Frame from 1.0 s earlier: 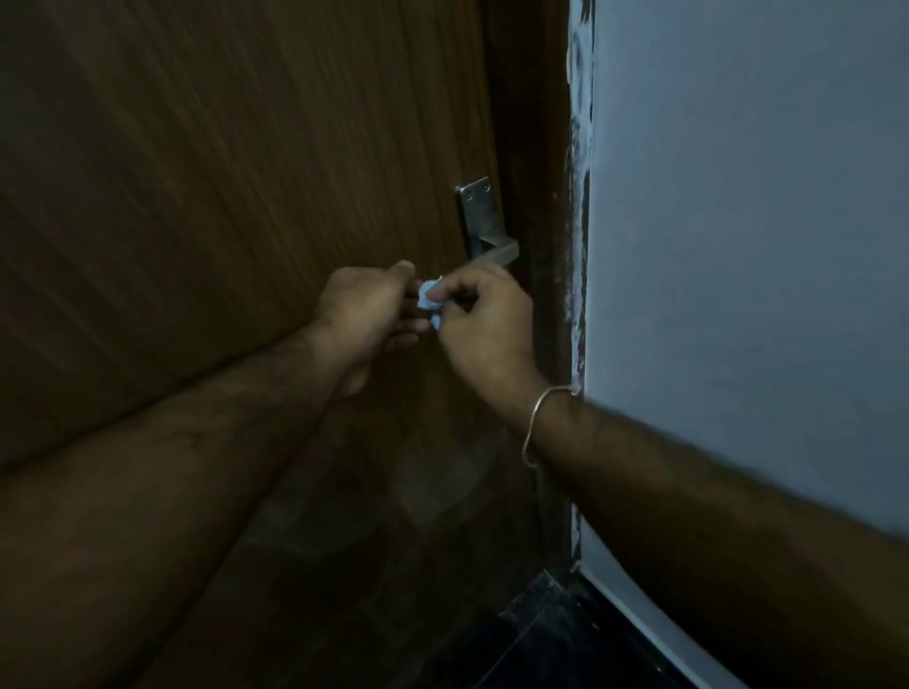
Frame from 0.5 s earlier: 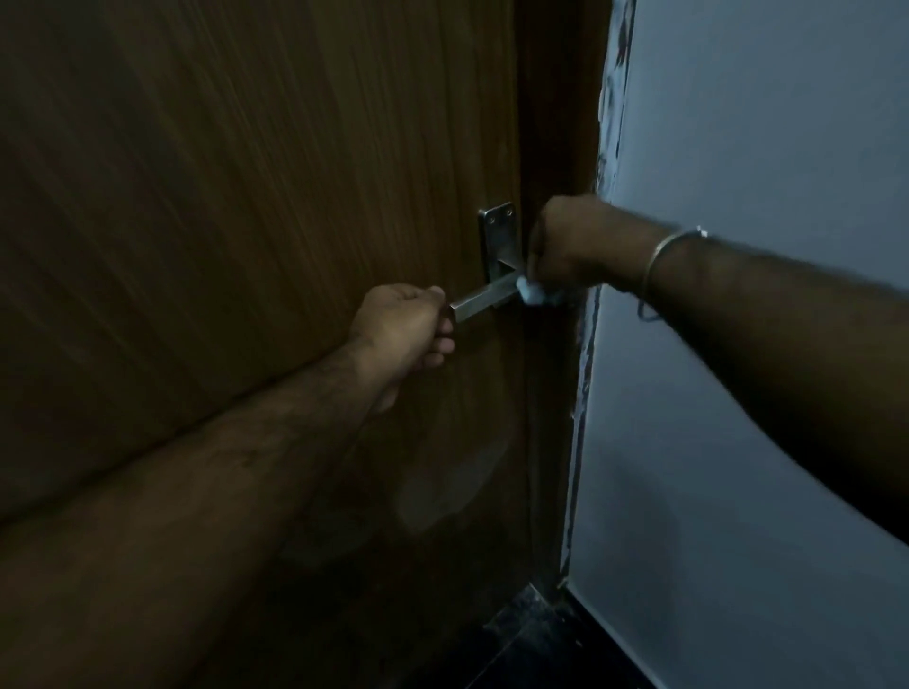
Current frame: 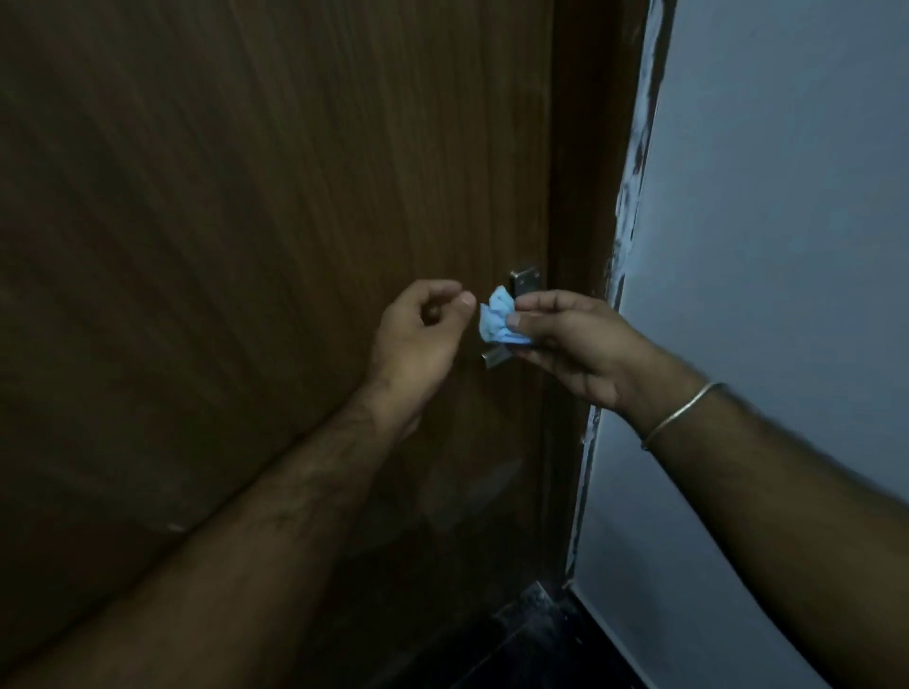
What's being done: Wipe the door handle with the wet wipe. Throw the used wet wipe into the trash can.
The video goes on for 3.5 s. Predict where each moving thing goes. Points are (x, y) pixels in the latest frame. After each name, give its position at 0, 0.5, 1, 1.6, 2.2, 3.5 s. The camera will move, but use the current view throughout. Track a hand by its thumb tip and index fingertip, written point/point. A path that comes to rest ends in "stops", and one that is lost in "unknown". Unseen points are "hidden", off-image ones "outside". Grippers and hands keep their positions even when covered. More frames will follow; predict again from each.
light blue wet wipe: (498, 318) (465, 237) (332, 240) (434, 462) hidden hidden
left hand: (465, 296)/(464, 287) (458, 235)/(449, 229) (297, 265)/(279, 258) (434, 433)/(460, 368) unknown
right hand: (511, 321)/(508, 303) (512, 199)/(502, 192) (404, 203)/(372, 230) (384, 513)/(445, 389) unknown

